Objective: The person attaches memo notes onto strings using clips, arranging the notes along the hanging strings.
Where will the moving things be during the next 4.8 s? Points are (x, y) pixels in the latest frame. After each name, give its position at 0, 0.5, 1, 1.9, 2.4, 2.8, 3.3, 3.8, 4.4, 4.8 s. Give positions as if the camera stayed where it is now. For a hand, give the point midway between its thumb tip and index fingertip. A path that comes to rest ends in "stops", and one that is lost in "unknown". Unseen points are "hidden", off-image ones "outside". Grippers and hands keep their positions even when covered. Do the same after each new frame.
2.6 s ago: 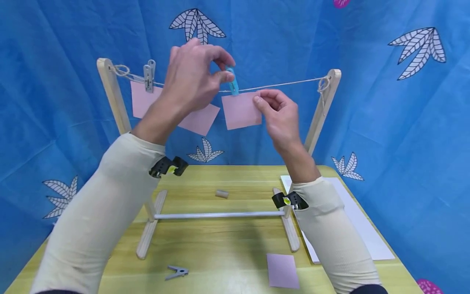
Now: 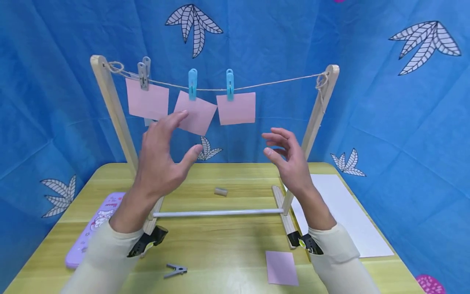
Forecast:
gray clothespin: (176, 270) (176, 270) (176, 270) (176, 270) (176, 270) (176, 270) (176, 270) (177, 265) (181, 257) (185, 252)
pink memo note: (281, 268) (281, 268) (281, 268) (281, 268) (281, 268) (281, 268) (281, 268) (280, 268) (275, 255) (277, 250)
left hand: (196, 130) (190, 161) (187, 182) (178, 219) (178, 234) (180, 252) (181, 256) (176, 266) (179, 259) (183, 256)
right hand: (270, 140) (278, 158) (281, 179) (278, 219) (280, 236) (284, 251) (284, 255) (283, 255) (280, 242) (279, 238)

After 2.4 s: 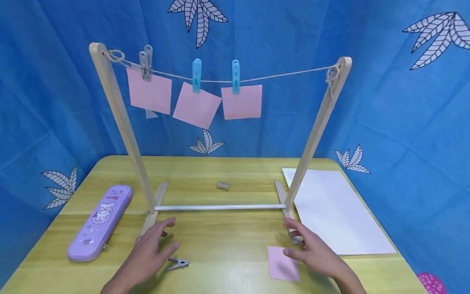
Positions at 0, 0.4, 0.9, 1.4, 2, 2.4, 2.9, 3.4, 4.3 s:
gray clothespin: (178, 264) (178, 264) (178, 264) (179, 261) (183, 254) (187, 249) (200, 222) (218, 190) (250, 85)
pink memo note: (283, 264) (283, 264) (283, 264) (283, 265) (278, 253) (280, 248) (281, 218) (279, 184) (277, 142)
left hand: (180, 229) (182, 247) (183, 251) (177, 260) (181, 254) (185, 251) (197, 220) (212, 185) (247, 80)
right hand: (283, 232) (286, 248) (286, 251) (286, 251) (283, 238) (281, 234) (282, 206) (285, 171) (290, 120)

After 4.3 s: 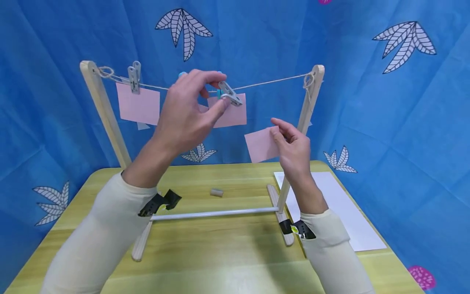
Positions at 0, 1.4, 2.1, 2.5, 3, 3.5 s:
gray clothespin: (230, 94) (265, 70) (265, 75) (266, 88) stops
pink memo note: (262, 145) (265, 108) (265, 106) (264, 108) (263, 107) (264, 103)
left hand: (228, 89) (268, 60) (268, 66) (270, 78) (272, 74) (255, 61)
right hand: (273, 124) (285, 87) (286, 86) (284, 87) (285, 90) (284, 100)

